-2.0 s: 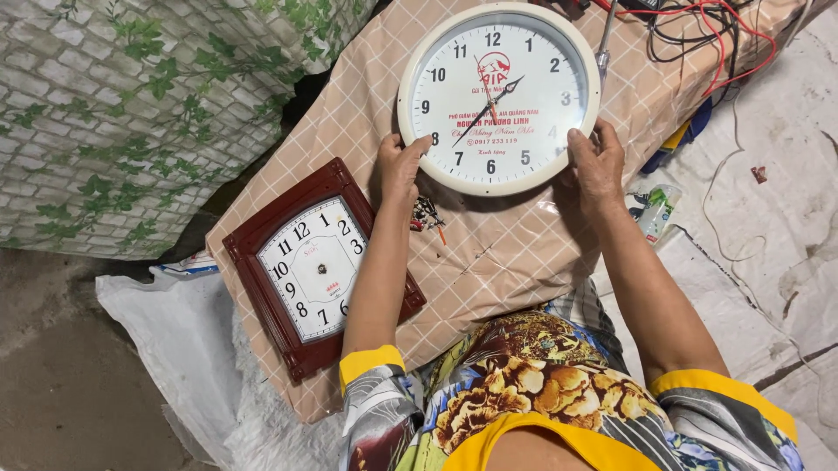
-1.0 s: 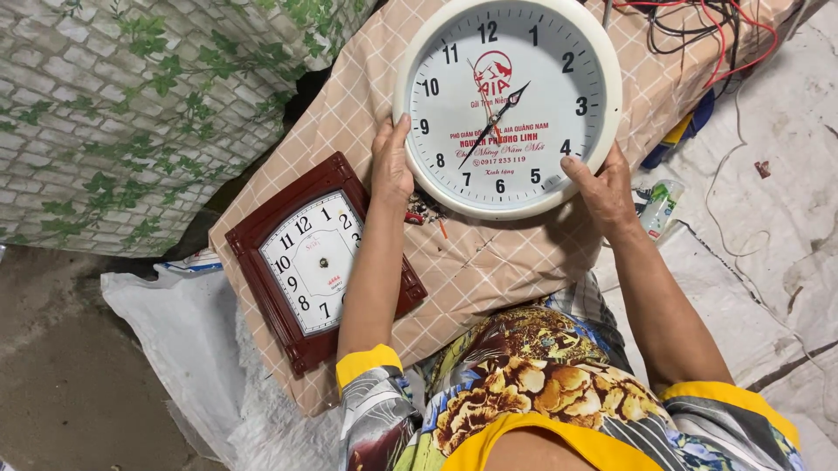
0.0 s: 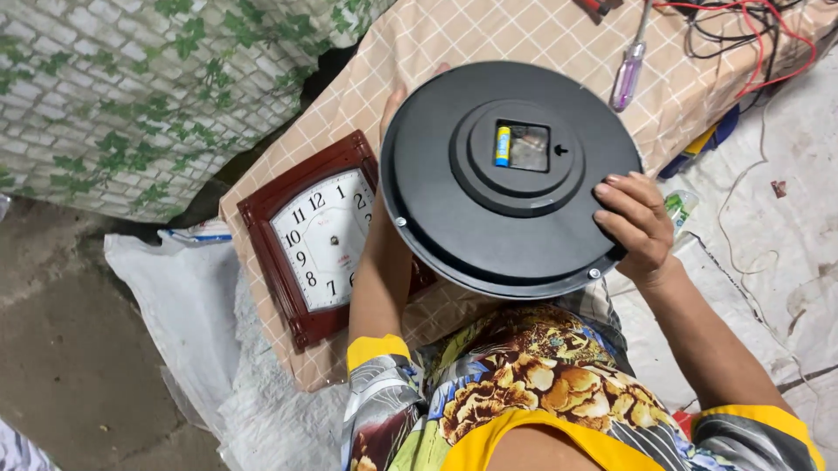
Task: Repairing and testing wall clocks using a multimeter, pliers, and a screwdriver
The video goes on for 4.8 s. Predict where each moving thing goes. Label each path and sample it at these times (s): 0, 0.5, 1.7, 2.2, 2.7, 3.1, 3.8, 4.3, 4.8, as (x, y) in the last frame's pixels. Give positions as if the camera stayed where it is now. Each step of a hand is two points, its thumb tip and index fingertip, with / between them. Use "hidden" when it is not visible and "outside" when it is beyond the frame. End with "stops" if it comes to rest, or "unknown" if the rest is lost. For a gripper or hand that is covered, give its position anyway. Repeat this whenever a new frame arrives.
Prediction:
round wall clock with black back: (511, 179) (522, 171) (510, 122) (510, 120) (513, 111) (503, 109) stops
purple-handled screwdriver: (634, 55) (634, 55) (634, 55) (634, 55) (634, 55) (627, 47) (621, 56) (572, 182) (560, 182)
left hand: (411, 67)/(431, 57) (424, 128)/(442, 120) (449, 159)/(427, 158) (458, 152)/(430, 157) (457, 155)/(439, 154) (452, 153)/(430, 157) (467, 159)/(434, 148) stops
right hand: (597, 226)/(594, 217) (608, 191)/(609, 169) (582, 128)/(586, 117) (599, 128)/(594, 121) (596, 128)/(590, 132) (633, 106)/(637, 85) (639, 92)/(636, 75) (643, 189)/(651, 163) (635, 192)/(643, 166)

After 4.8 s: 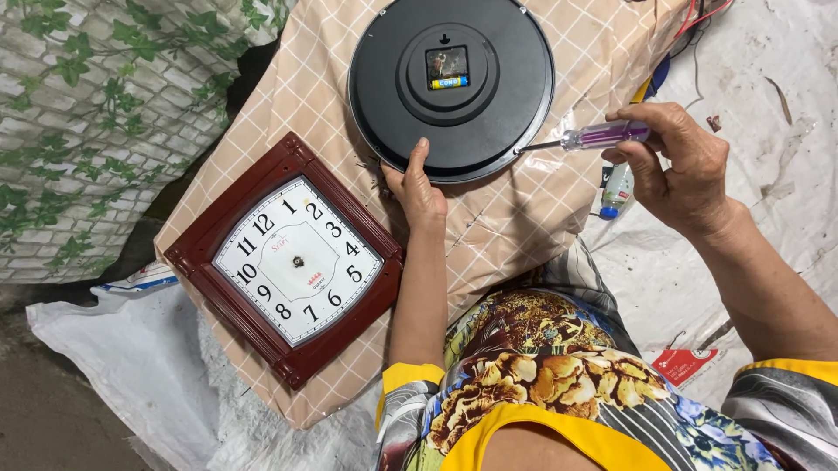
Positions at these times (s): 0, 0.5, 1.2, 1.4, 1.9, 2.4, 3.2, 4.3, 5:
purple-handled screwdriver: (583, 137) (578, 138) (558, 129) (554, 133) (539, 129) (542, 139) (549, 134) (524, 137) (531, 137)
left hand: (425, 144)/(389, 138) (425, 145)/(392, 138) (425, 144)/(385, 156) (424, 145)/(389, 139) (422, 143)/(384, 158) (422, 145)/(385, 141) stops
right hand: (622, 144)/(624, 115) (619, 147)/(619, 116) (570, 109)/(590, 96) (557, 122)/(559, 87) (547, 138)/(559, 116) (561, 142)/(561, 116) (563, 147)/(580, 105) (579, 115)/(555, 117) (566, 122)/(588, 126)

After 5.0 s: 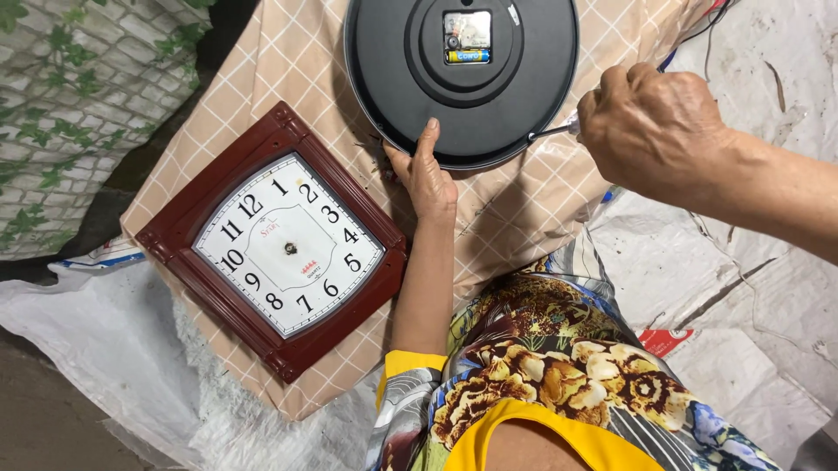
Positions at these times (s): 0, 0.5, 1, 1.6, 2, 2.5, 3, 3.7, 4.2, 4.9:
round wall clock with black back: (461, 56) (462, 59) (465, 57) (465, 56) (461, 57) (469, 43) (493, 34) (480, 30) (471, 30) (469, 24)
purple-handled screwdriver: (574, 126) (561, 126) (576, 117) (579, 119) (602, 76) (593, 110) (581, 94) (588, 54) (628, 15) outside
left hand: (433, 124)/(393, 116) (435, 124)/(391, 119) (436, 124)/(389, 122) (437, 128)/(396, 116) (433, 128)/(389, 128) (413, 131)/(406, 126) (452, 127)/(420, 130) (451, 133)/(424, 125) (447, 138)/(435, 144) (451, 131)/(415, 131)
right hand: (604, 108)/(626, 114) (603, 112)/(574, 86) (578, 115)/(626, 100) (573, 114)/(632, 104) (597, 88)/(614, 80) (599, 131)/(594, 124) (558, 128)/(580, 108) (572, 96)/(587, 65) (627, 32)/(641, 10) (597, 24)/outside

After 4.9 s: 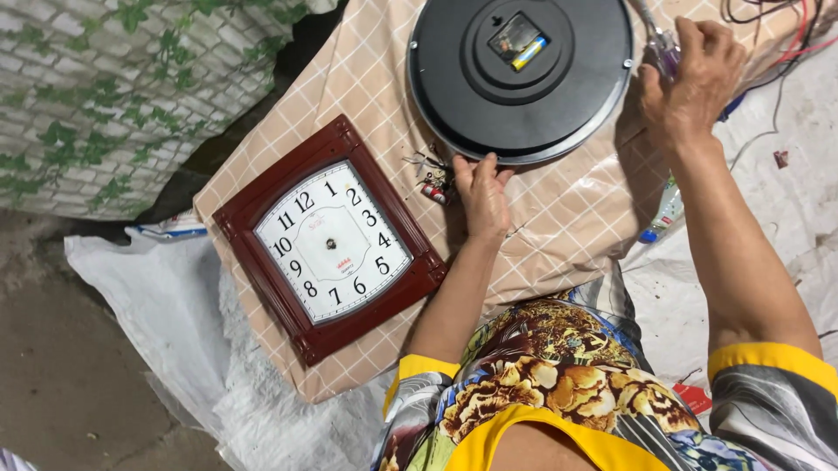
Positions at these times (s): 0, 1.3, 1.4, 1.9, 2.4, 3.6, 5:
round wall clock with black back: (520, 59) (534, 53) (535, 52) (533, 51) (526, 60) (526, 61) (529, 53)
small silver screw: hidden hidden hidden (446, 185) (552, 157) (517, 156) (512, 154)
left hand: (489, 155)/(457, 151) (471, 173)/(468, 162) (443, 181)/(440, 170) (482, 167)/(460, 154) (504, 161)/(475, 148) (487, 153)/(477, 153) (478, 154)/(485, 157)
right hand: (646, 69)/(678, 21) (461, 186)/(465, 184) (461, 189)/(466, 187) (450, 190)/(448, 187) (553, 160)/(554, 151) (534, 156)/(528, 149) (571, 153)/(573, 133)

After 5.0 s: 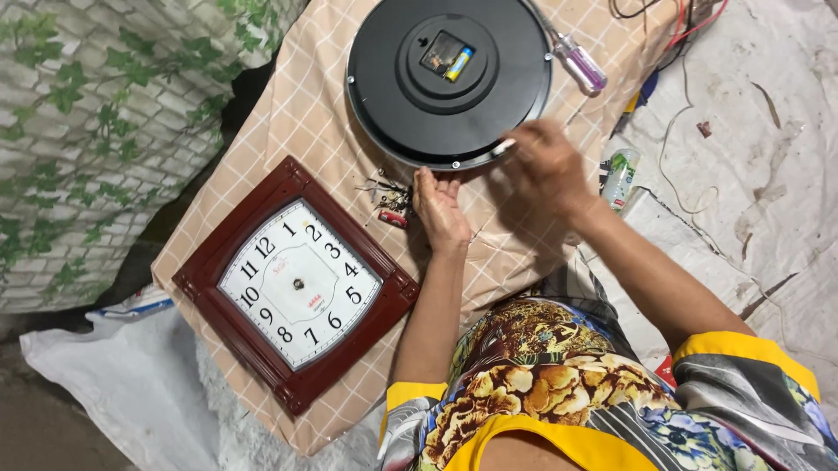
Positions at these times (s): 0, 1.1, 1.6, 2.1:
purple-handled screwdriver: (567, 50) (528, 160) (509, 165) (508, 165)
left hand: (423, 172)/(431, 174) (445, 168)/(429, 188) stops
right hand: (507, 155)/(504, 137) (563, 153)/(558, 145) (535, 160)/(525, 151) (534, 159)/(523, 151)

